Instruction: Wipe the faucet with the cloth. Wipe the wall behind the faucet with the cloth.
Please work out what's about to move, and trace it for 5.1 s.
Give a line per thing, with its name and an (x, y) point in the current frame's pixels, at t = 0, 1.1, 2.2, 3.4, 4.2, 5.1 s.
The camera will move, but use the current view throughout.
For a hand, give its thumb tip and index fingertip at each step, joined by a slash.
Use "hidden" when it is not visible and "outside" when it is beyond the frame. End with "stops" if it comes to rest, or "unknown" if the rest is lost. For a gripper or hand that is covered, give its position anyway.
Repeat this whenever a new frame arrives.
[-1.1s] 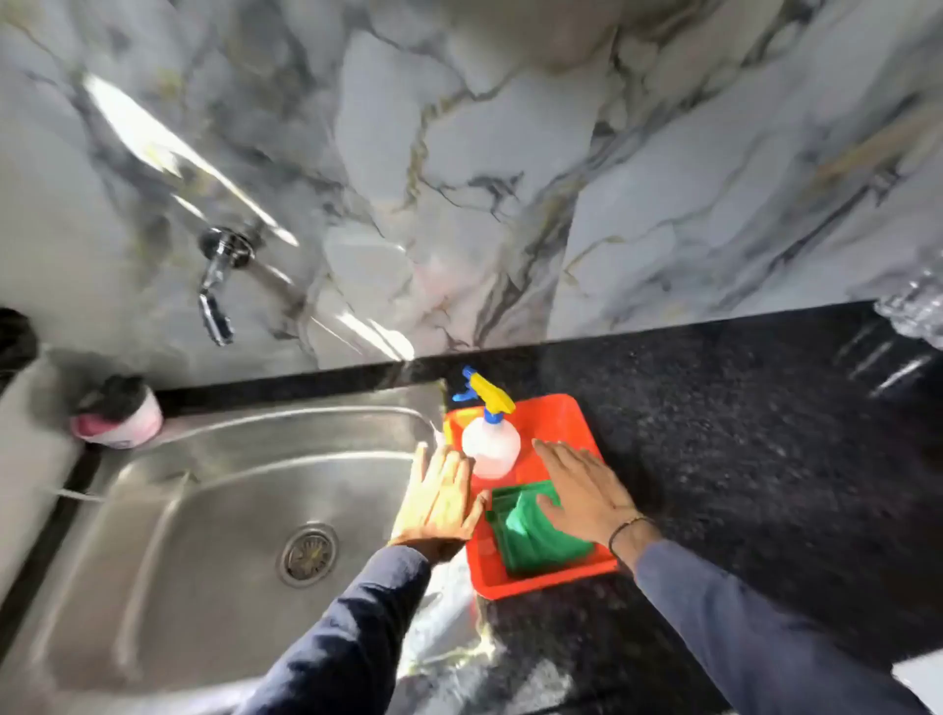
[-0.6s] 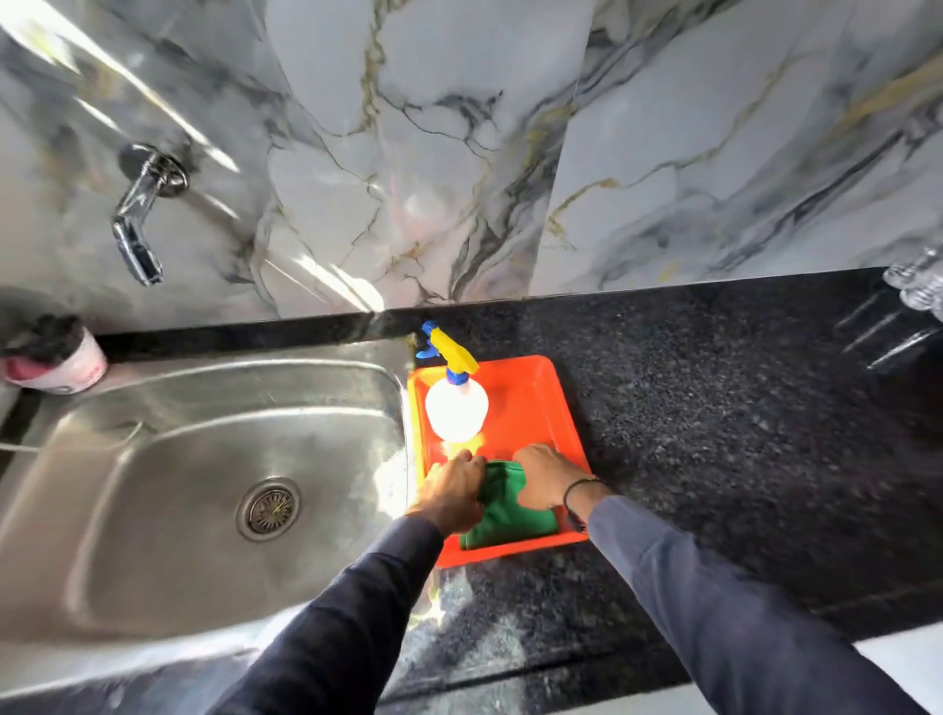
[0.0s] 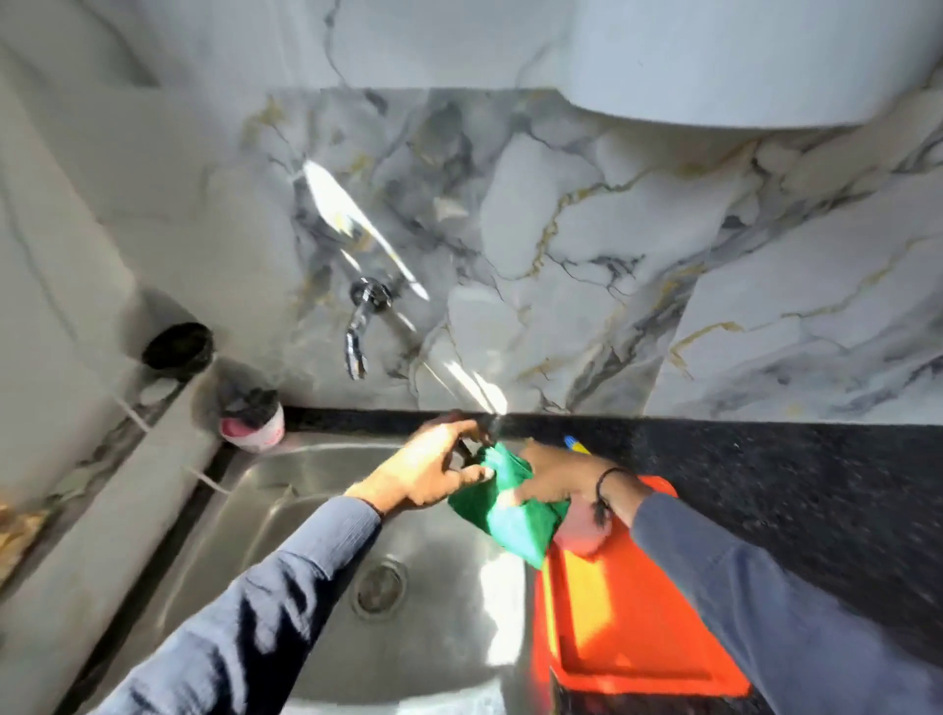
green cloth: (508, 504) (378, 301) (336, 345) (275, 314) (374, 319) (330, 343)
left hand: (488, 470)/(483, 441) (330, 232)/(346, 195) (331, 239)/(344, 196) (278, 305)/(280, 306) (353, 304)/(380, 312) (342, 357)/(346, 343)
right hand: (505, 501)/(504, 486) (391, 332)/(391, 301) (341, 392)/(334, 345) (352, 251)/(344, 183) (372, 222)/(335, 171) (369, 224)/(336, 175)

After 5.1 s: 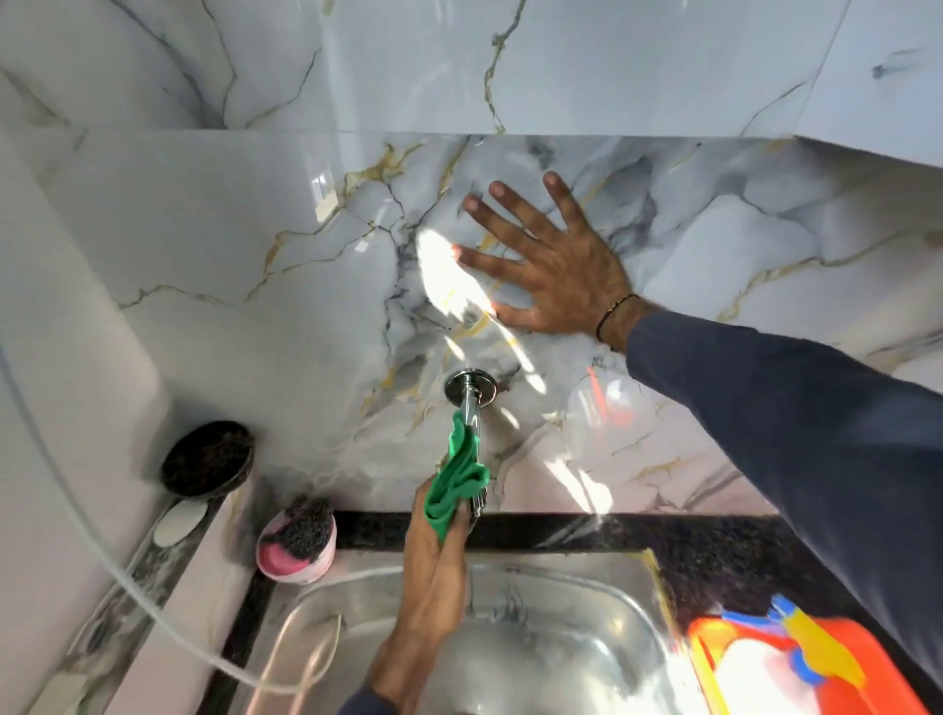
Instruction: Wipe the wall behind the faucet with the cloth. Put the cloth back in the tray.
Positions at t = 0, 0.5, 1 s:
green cloth: (455, 476) (446, 654) outside
left hand: (466, 492)/(461, 464) (410, 625)/(441, 611) outside
right hand: (488, 299)/(456, 238) (478, 603)/(498, 568) outside

